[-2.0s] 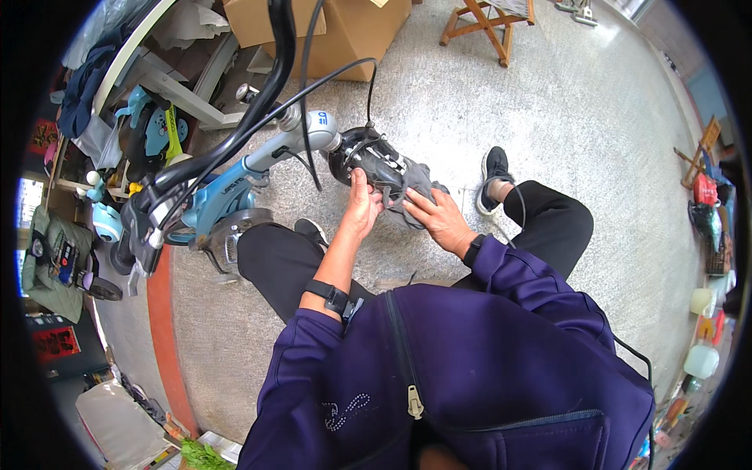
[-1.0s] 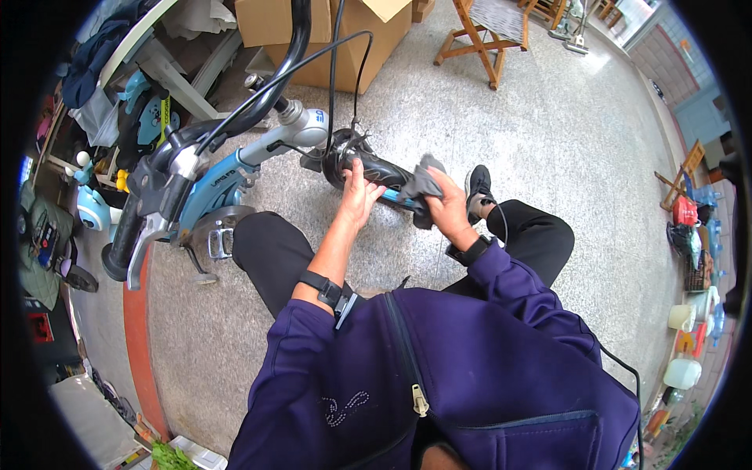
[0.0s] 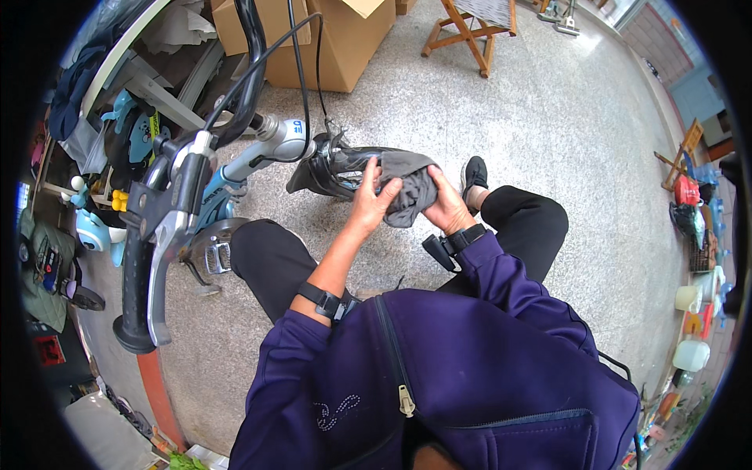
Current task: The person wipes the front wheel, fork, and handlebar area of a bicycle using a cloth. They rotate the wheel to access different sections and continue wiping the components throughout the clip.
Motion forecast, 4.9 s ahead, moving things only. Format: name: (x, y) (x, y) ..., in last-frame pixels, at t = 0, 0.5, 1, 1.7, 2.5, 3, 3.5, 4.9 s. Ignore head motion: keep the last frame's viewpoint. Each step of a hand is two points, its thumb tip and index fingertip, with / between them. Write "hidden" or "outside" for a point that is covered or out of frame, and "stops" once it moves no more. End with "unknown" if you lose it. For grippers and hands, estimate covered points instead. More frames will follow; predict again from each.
gray cloth: (408, 186) (385, 193) (392, 167) (362, 153) (344, 145) (374, 130) (397, 140) (357, 126)
blue and silver children's bicycle: (273, 143) (267, 160) (270, 161) (263, 164) (250, 168) stops
left hand: (396, 179)/(371, 160) (359, 174)/(357, 170) (372, 194)/(370, 164) (355, 190)/(357, 164) (342, 181)/(338, 158) (342, 172)/(337, 155) (341, 173)/(338, 153) (335, 172)/(342, 145)
right hand: (428, 165)/(412, 161) (393, 185)/(395, 171) (401, 182)/(411, 162) (382, 191)/(381, 163) (370, 172)/(363, 152) (374, 169)/(371, 155) (385, 168)/(385, 149) (368, 165)/(362, 141)

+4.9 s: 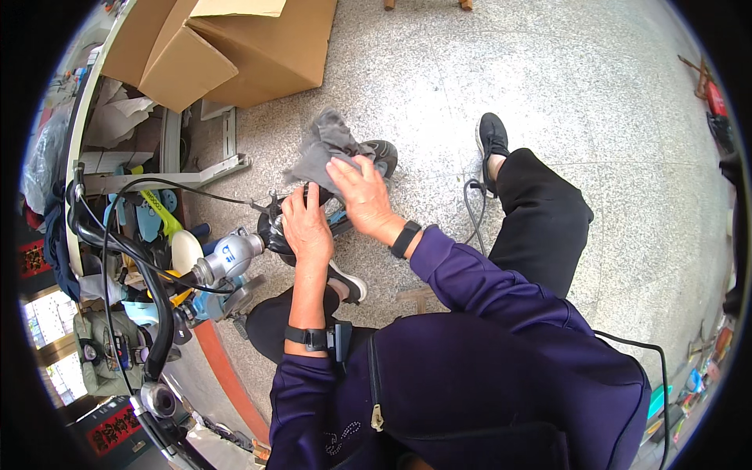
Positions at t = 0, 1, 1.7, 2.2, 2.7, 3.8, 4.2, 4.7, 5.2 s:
gray cloth: (323, 148) (395, 162) (358, 258) (338, 256) (345, 266) (336, 276) (354, 234) (316, 173) hidden
blue and silver children's bicycle: (229, 256) (230, 257) (219, 286) (219, 286) (219, 286) (219, 286) (219, 286) (215, 288) (222, 272)
left hand: (320, 208)/(314, 180) (376, 229)/(336, 194) (350, 255)/(345, 254) (324, 253)/(322, 250) (321, 257)/(335, 244) (296, 269)/(301, 260) (295, 256)/(304, 253) (261, 245)/(212, 246) (262, 242)/(231, 233)
right hand: (353, 186)/(334, 164) (398, 151)/(392, 144) (382, 233)/(384, 228) (373, 188)/(370, 188) (339, 265)/(336, 245) (350, 268)/(349, 256) (355, 206)/(354, 200) (334, 203)/(315, 187) (342, 205)/(326, 190)

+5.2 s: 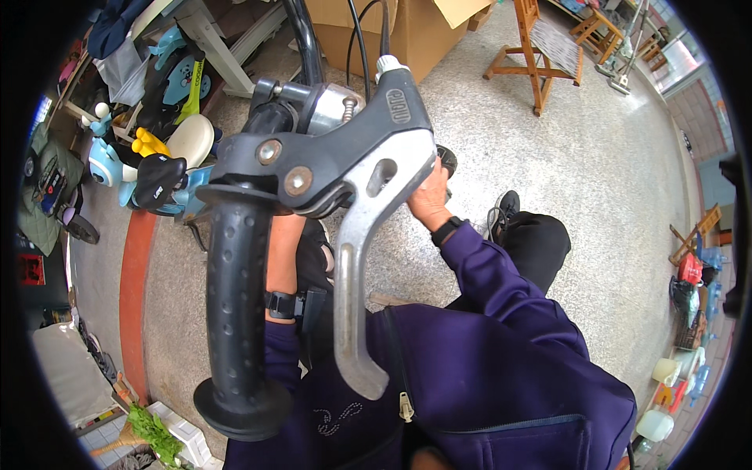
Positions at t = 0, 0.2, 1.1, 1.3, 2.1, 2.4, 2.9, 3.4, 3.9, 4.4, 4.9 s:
gray cloth: hidden hidden hidden hidden (396, 206) (407, 176) (404, 199) (402, 222) (413, 192) (431, 191) (449, 203)
blue and silver children's bicycle: (317, 147) (316, 145) (303, 146) (306, 146) (295, 152) (294, 156) (315, 153) (334, 150) (347, 147) (376, 151) (340, 144)
left hand: (345, 158)/(302, 136) (338, 159)/(293, 132) (344, 156)/(292, 125) (340, 158)/(290, 125) (336, 156)/(292, 129) (338, 158)/(296, 131) (346, 159)/(301, 127) (352, 162)/(305, 129) (367, 168)/(318, 120) (390, 170)/(351, 121) (361, 175)/(318, 147)
right hand: (405, 181)/(409, 161) (397, 177)/(399, 162) (395, 178)/(393, 166) (396, 180)/(392, 168) (404, 188)/(403, 176) (419, 159)/(425, 147) (393, 163)/(389, 156) (396, 201)/(391, 190) (428, 180)/(430, 170) (448, 190)/(454, 177) (464, 188)/(468, 181)

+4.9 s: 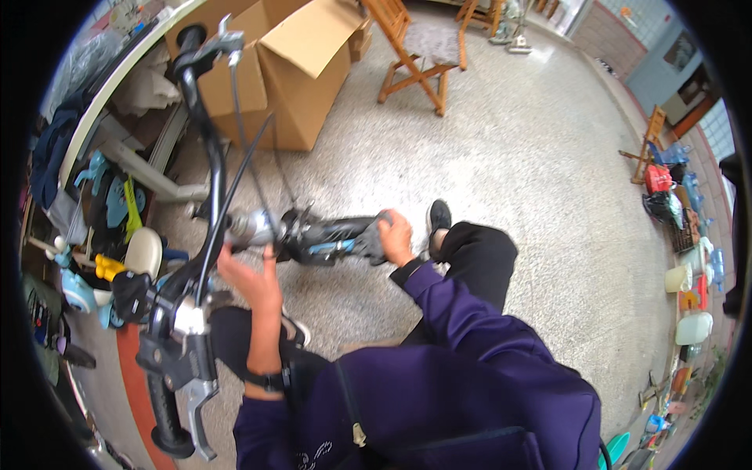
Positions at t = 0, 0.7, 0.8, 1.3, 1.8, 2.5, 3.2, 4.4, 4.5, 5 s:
gray cloth: (371, 241) (352, 241) (357, 240) (354, 247) (342, 253) (377, 251) (366, 285) (345, 268) (348, 264) (354, 258)
blue and silver children's bicycle: (249, 229) (237, 240) (237, 240) (236, 244) (229, 244) (229, 243) (225, 241) stops
left hand: (271, 252)/(227, 242) (343, 258)/(325, 218) (345, 259)/(328, 218) (336, 269)/(320, 226) (325, 256)/(312, 226) (339, 253)/(324, 219) (350, 269)/(347, 261) (331, 250)/(325, 221) stops
right hand: (380, 221)/(382, 213) (357, 226)/(353, 215) (358, 222)/(357, 212) (366, 228)/(366, 221) (343, 238)/(342, 224) (380, 222)/(382, 219) (371, 261)/(367, 256) (352, 246)/(356, 243) (353, 242)/(358, 241) (358, 236)/(360, 234)

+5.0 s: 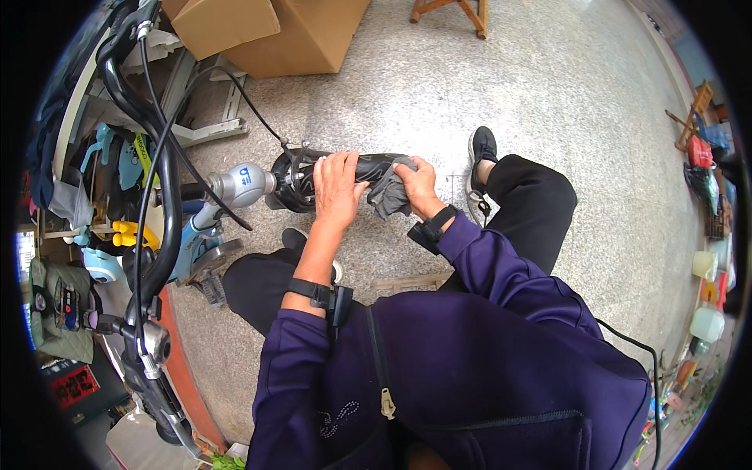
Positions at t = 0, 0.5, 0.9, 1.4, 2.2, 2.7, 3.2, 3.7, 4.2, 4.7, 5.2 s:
gray cloth: (390, 190) (387, 196) (386, 189) (381, 197) (377, 178) (388, 184) (384, 175) (381, 195) (369, 206) (379, 193) (374, 211)
right hand: (395, 165)/(396, 163) (386, 174)/(389, 174) (383, 173)/(389, 168) (382, 175)/(389, 175) (374, 172)/(379, 165) (389, 169)/(392, 159) (377, 184)/(377, 176) (381, 174)/(383, 170) (366, 177)/(374, 174) (383, 166)/(386, 163) (380, 180)/(383, 178)

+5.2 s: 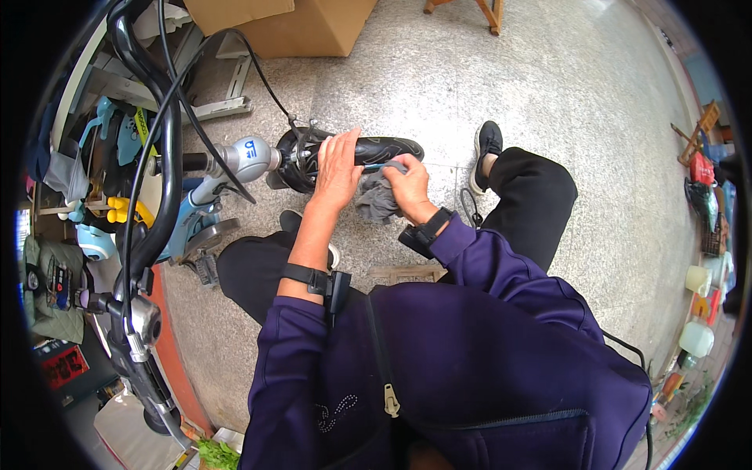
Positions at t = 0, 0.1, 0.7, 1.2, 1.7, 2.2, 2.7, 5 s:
gray cloth: (377, 196) (390, 184) (366, 172) (373, 179) (366, 178) (382, 178) (418, 161) (378, 178)
right hand: (386, 165)/(389, 164) (395, 159)/(398, 158) (368, 173)/(365, 164) (371, 170)/(370, 160) (369, 171)/(368, 160) (382, 167)/(378, 160) (419, 145)/(417, 138) (371, 152)/(376, 146)

